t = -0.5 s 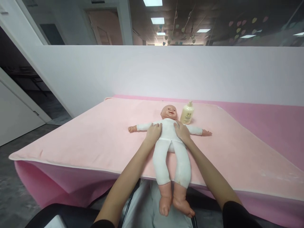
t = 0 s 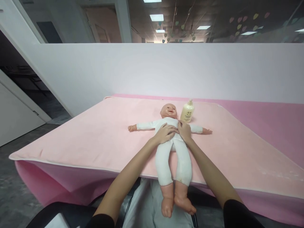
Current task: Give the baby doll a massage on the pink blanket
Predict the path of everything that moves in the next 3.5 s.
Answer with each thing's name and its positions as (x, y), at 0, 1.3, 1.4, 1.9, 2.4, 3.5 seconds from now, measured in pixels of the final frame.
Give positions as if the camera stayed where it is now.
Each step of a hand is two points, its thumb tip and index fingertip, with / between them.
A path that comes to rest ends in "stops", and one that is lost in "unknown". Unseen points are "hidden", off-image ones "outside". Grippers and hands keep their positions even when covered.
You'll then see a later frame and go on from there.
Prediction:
left hand: (174, 133)/(179, 134) (153, 122)/(150, 124) (152, 122)/(149, 124) (129, 121)/(129, 118) unknown
right hand: (180, 123)/(177, 122) (192, 124)/(195, 128) (193, 124)/(196, 128) (210, 125)/(205, 122) (191, 119)/(202, 115) (178, 126)/(172, 116)

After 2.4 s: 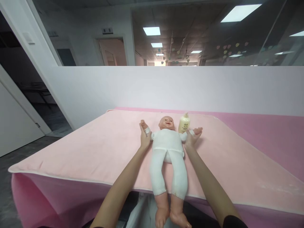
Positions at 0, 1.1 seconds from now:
right hand: (188, 130)/(198, 126) (176, 137)/(170, 128)

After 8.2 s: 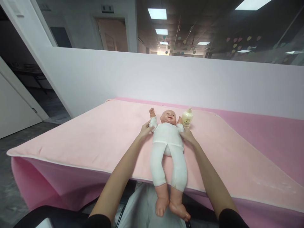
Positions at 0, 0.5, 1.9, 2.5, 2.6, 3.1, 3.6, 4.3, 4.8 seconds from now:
left hand: (156, 126)/(154, 121) (151, 126)/(151, 124) (154, 124)/(154, 126) stops

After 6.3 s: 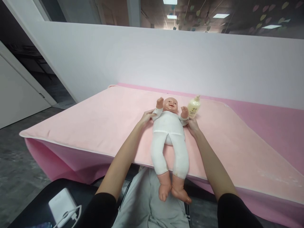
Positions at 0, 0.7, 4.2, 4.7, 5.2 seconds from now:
left hand: (157, 116)/(159, 112) (156, 118)/(153, 117) (156, 159)/(151, 153) (162, 131)/(158, 128) (148, 166)/(143, 160)
right hand: (183, 120)/(182, 116) (184, 121)/(183, 119) (189, 114)/(194, 112) (174, 119)/(176, 112) (197, 115)/(199, 115)

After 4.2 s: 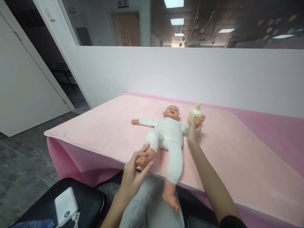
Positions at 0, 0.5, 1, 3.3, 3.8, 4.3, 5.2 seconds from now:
left hand: (152, 164)/(148, 158) (161, 137)/(157, 134) (143, 169)/(140, 163) (160, 171)/(160, 165) (165, 132)/(162, 128) (154, 171)/(149, 166) (149, 161)/(144, 156)
right hand: (190, 122)/(196, 121) (175, 126)/(177, 120) (198, 124)/(202, 124) (193, 123)/(197, 122) (176, 129)/(174, 121) (193, 125)/(200, 123) (194, 124)/(199, 121)

